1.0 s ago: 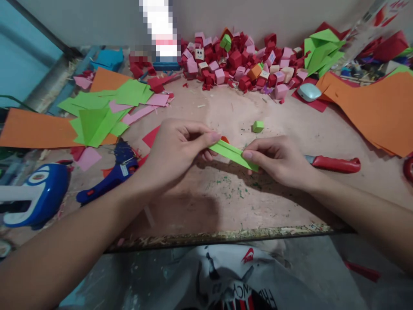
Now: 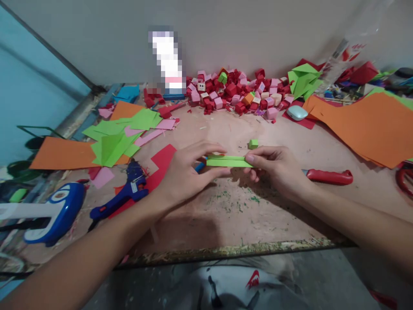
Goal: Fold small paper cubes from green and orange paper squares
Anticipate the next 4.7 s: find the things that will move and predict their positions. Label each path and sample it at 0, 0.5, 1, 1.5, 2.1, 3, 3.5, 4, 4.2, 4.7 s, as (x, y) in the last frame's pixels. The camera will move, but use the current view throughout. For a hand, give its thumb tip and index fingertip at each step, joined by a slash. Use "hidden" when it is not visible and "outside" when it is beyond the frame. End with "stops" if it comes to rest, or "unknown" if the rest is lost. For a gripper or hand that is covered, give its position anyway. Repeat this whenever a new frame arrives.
green folded paper strip: (230, 161) (233, 162) (230, 164) (233, 167) (231, 169) (231, 173) (228, 172) (247, 152) (252, 161) (247, 162)
left hand: (230, 166)/(227, 157) (225, 163)/(225, 166) (228, 167)/(226, 161) (230, 170)/(229, 163) (231, 168)/(231, 169) (225, 173)/(224, 181) (225, 172)/(222, 182) (234, 161)/(229, 167) (240, 173)/(236, 179) (242, 185)/(235, 194)
right hand: (243, 159)/(244, 163) (241, 161)/(243, 164) (237, 168)/(236, 174) (235, 178)/(231, 178) (233, 177)/(239, 187) (233, 180)/(233, 188) (233, 177)/(235, 186) (240, 167)/(240, 168) (236, 171)/(236, 180) (244, 161)/(248, 176)

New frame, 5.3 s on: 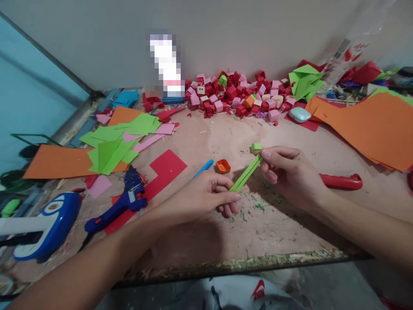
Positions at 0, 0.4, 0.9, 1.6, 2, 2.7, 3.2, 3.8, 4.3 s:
green folded paper strip: (248, 173) (233, 161) (239, 172) (236, 176) (237, 180) (238, 184) (240, 185) (242, 184) (245, 191)
left hand: (247, 197)/(237, 205) (224, 163)/(222, 179) (231, 174)/(233, 175) (231, 176)/(234, 179) (227, 180)/(228, 188) (236, 188)/(231, 202) (235, 184)/(233, 196) (239, 190)/(232, 206) (248, 202)/(233, 216)
right hand: (259, 149)/(262, 160) (254, 158)/(256, 161) (244, 174)/(237, 174) (240, 178)/(236, 177) (239, 184)/(250, 195) (238, 187)/(244, 200) (239, 185)/(248, 197) (244, 183)/(246, 187) (247, 175)/(244, 183)

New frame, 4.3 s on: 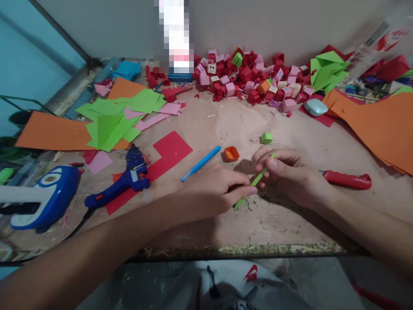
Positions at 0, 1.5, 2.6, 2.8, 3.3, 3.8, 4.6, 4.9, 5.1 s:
green folded paper strip: (256, 180) (271, 164) (250, 172) (250, 174) (249, 181) (247, 177) (248, 175) (249, 172) (248, 170)
left hand: (258, 192)/(239, 204) (251, 179)/(244, 184) (246, 174)/(248, 177) (247, 177)/(252, 178) (246, 181)/(249, 182) (244, 177)/(244, 180) (248, 174)/(242, 175) (244, 170)/(247, 174) (246, 172)/(251, 175)
right hand: (263, 163)/(258, 172) (263, 153)/(256, 162) (253, 177)/(247, 178) (255, 177)/(251, 177) (254, 183)/(249, 186) (254, 182)/(246, 185) (252, 181)/(247, 183) (255, 179)/(246, 179) (255, 178)/(244, 179)

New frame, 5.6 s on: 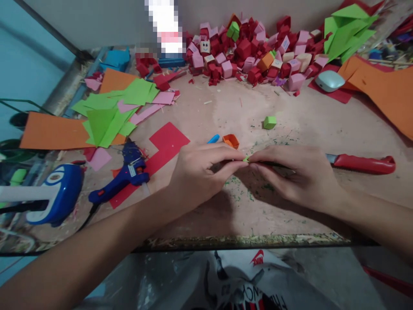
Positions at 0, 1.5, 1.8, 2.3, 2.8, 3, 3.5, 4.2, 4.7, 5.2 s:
green folded paper strip: (247, 159) (248, 177) (249, 173) (248, 171) (246, 174) (246, 174) (247, 171) (249, 163) (243, 160) (246, 157)
left hand: (245, 161)/(249, 165) (250, 181)/(244, 181) (252, 177)/(249, 175) (250, 172)/(247, 175) (251, 176)/(244, 179) (249, 177)/(245, 180) (249, 174)/(242, 175) (246, 167)/(250, 167) (244, 166)/(248, 163) (247, 162)/(246, 160)
right hand: (255, 166)/(247, 167) (255, 178)/(250, 180) (254, 176)/(253, 176) (257, 174)/(251, 178) (256, 176)/(247, 181) (256, 178)/(249, 180) (256, 178)/(250, 181) (254, 169)/(249, 175) (254, 169)/(242, 172) (253, 162)/(246, 163)

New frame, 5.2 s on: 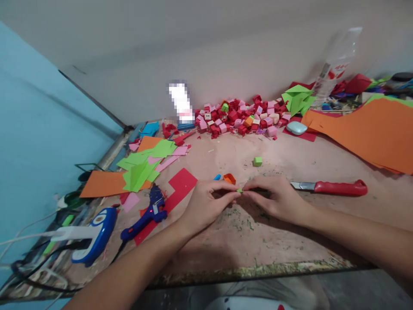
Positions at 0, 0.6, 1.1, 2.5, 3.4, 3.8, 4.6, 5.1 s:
green folded paper strip: (239, 190) (242, 198) (243, 203) (242, 202) (241, 197) stops
left hand: (240, 194)/(241, 192) (245, 203)/(242, 200) (250, 209)/(242, 208) (249, 208)/(242, 204) (244, 202)/(242, 195) (245, 202)/(240, 198) (243, 202)/(245, 203) (244, 202)/(241, 200)
right hand: (245, 194)/(241, 196) (247, 200)/(242, 201) (250, 204)/(246, 207) (247, 203)/(242, 207) (245, 198)/(241, 203) (247, 197)/(241, 201) (245, 199)/(240, 201) (246, 203)/(244, 210)

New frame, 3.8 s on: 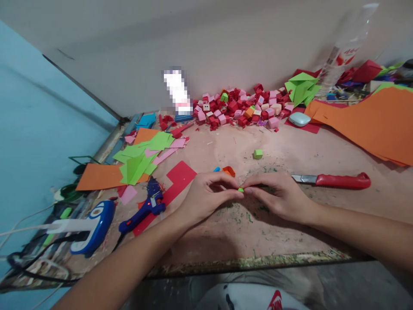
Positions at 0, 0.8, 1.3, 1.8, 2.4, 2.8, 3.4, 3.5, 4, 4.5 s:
right hand: (247, 189)/(240, 193) (245, 192)/(239, 193) (245, 195)/(244, 202) (246, 193)/(242, 198) (246, 191)/(238, 195) (248, 190)/(241, 192) stops

